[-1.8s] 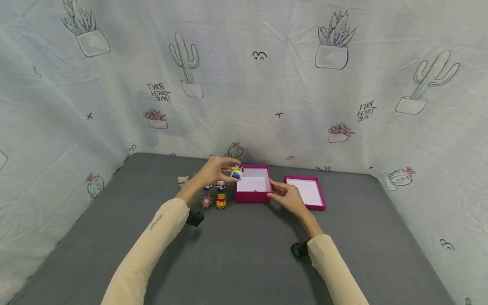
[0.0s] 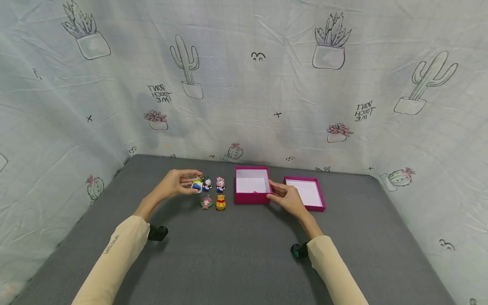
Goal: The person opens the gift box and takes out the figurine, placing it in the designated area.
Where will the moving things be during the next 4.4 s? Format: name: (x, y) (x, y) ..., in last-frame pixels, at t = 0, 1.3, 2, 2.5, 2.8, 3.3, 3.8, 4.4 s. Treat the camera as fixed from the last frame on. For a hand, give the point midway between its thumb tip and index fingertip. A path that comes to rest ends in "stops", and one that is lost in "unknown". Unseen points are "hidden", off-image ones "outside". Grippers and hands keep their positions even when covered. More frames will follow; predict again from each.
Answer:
blue and yellow figurine with white base: (197, 185) (191, 199) stops
left hand: (196, 183) (189, 199) (190, 201) (189, 201) (191, 201) (190, 201) (189, 190) (199, 173)

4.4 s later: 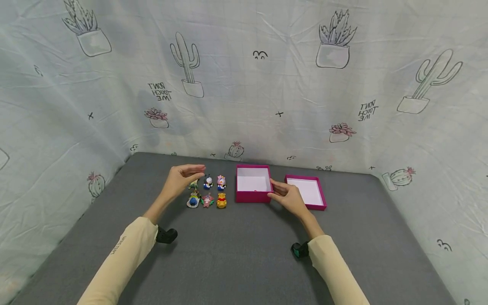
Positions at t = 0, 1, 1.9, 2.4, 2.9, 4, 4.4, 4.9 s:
left hand: (200, 172) (227, 173) (253, 183) (258, 189) stops

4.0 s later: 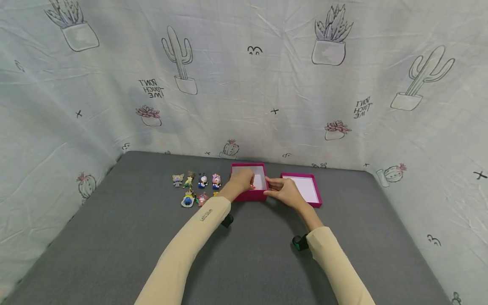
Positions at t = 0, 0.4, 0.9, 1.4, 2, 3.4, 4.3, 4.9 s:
pink piglet figurine: (252, 187) (253, 183) (252, 183) (247, 179) (235, 177) (191, 184) (172, 193) (171, 199)
left hand: (250, 187) (250, 182) (250, 186) (247, 181) (234, 178) (190, 185) (169, 195) (169, 202)

